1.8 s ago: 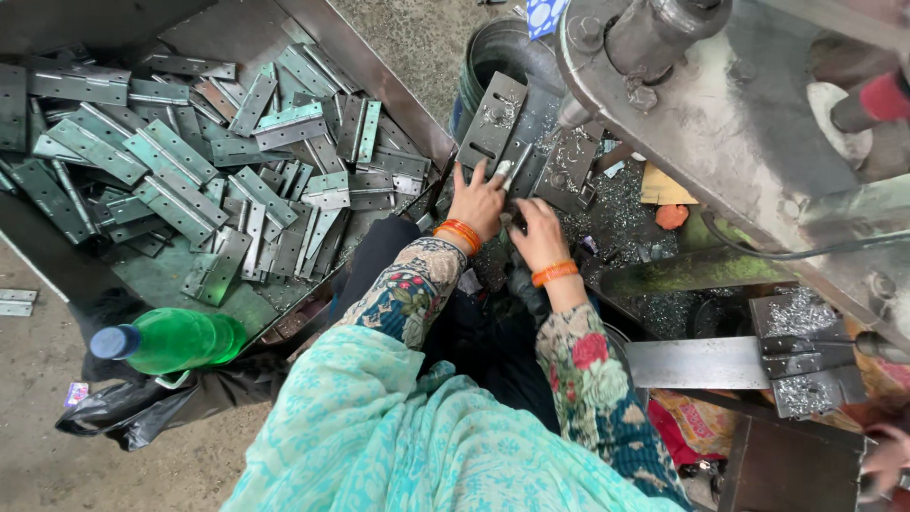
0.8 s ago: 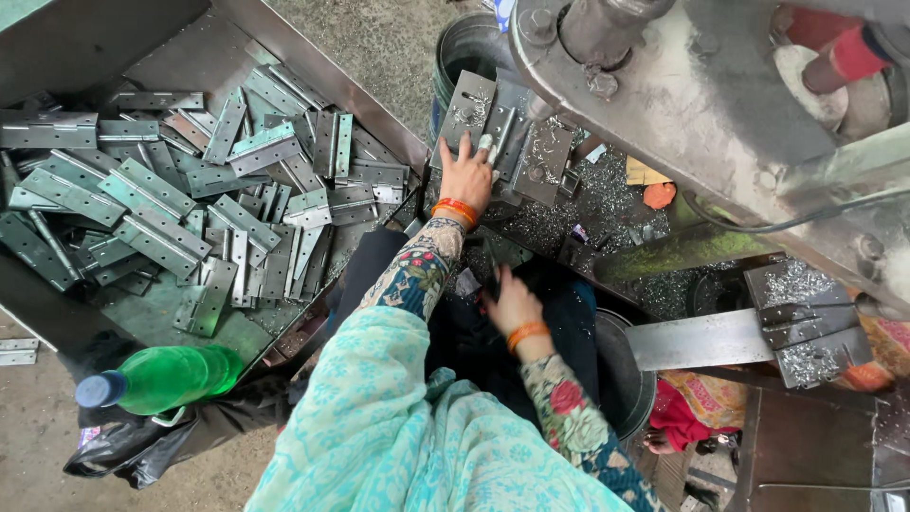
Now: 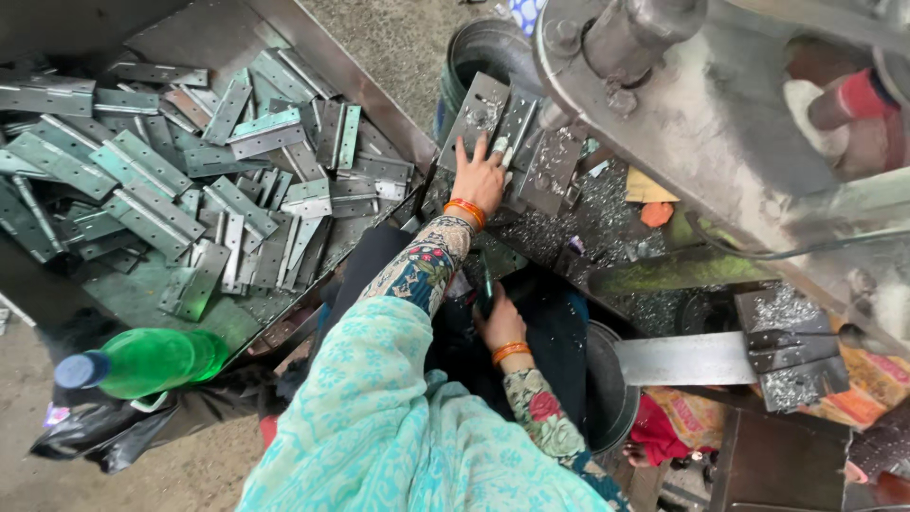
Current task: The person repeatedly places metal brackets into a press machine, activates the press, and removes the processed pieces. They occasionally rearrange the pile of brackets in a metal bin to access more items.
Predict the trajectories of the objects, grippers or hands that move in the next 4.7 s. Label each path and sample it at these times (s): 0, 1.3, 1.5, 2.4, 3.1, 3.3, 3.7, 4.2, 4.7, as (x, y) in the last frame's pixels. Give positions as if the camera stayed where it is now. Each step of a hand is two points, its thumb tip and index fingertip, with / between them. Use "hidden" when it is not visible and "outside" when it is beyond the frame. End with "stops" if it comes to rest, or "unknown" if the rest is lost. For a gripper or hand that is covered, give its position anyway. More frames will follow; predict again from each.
steel hinge bracket: (518, 129) (524, 134) (524, 134) (524, 134) (526, 122) (528, 113) (530, 102) (537, 99) hidden
steel hinge bracket: (336, 196) (334, 197) (340, 194) (489, 186) (509, 181) (511, 171) (512, 163) (515, 167) (523, 153)
dark press lever handle: (486, 289) (494, 282) (494, 282) (495, 283) (500, 275) (502, 275) (500, 279) (494, 289) (496, 296)
left hand: (505, 175)/(498, 169) (333, 204)/(331, 195) (329, 199)/(331, 193) (480, 215)/(454, 197) (487, 211)/(489, 202) (487, 207)/(490, 199) (489, 208)/(491, 197) (496, 197)/(491, 190) (501, 187)/(499, 177)
right hand: (473, 310)/(496, 281) (486, 303)/(506, 277) (485, 303)/(505, 277) (484, 297)/(504, 272) (488, 294)/(509, 273) (491, 294)/(511, 267) (490, 298)/(512, 263) (481, 304)/(505, 276) (481, 314)/(504, 286)

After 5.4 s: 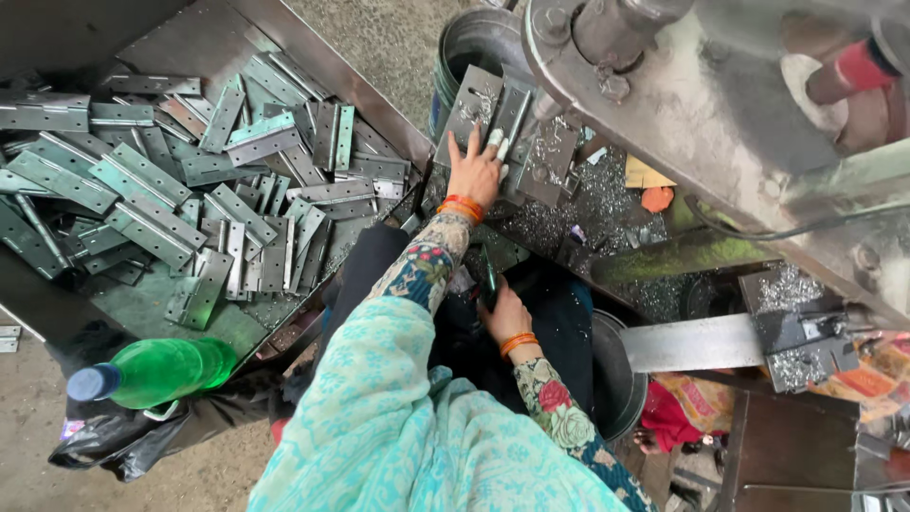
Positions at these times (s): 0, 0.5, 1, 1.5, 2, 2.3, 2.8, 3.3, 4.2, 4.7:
steel hinge bracket: (513, 125) (513, 118) (504, 145) (497, 176) (537, 179) (507, 177) (502, 162) (501, 148) (505, 136) (511, 137)
dark press lever handle: (489, 284) (483, 293) (498, 265) (496, 266) (514, 294) (514, 294) (491, 289) (495, 271) (493, 278) (488, 286)
left hand: (500, 171)/(496, 162) (502, 154)/(494, 144) (486, 191)/(480, 182) (483, 204)/(481, 191) (496, 166)/(499, 151) (485, 187)/(481, 155) (484, 198)/(482, 189) (491, 182)/(487, 174) (497, 174)/(490, 167) (495, 173)/(492, 167)
right hand: (478, 305)/(500, 276) (473, 303)/(494, 276) (488, 281)/(505, 260) (488, 279)/(505, 259) (561, 192)/(567, 189) (512, 217)/(514, 199) (480, 306)/(504, 268) (485, 291)/(503, 264) (482, 293)/(500, 270) (478, 302)/(502, 272)

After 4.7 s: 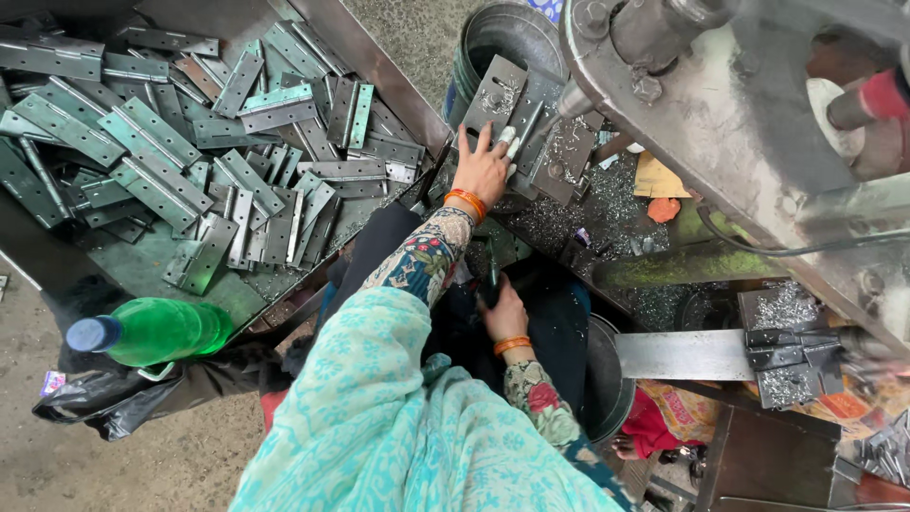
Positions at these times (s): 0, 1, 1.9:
left hand: (507, 168)/(504, 161) (510, 164)/(506, 155) (450, 180)/(446, 157)

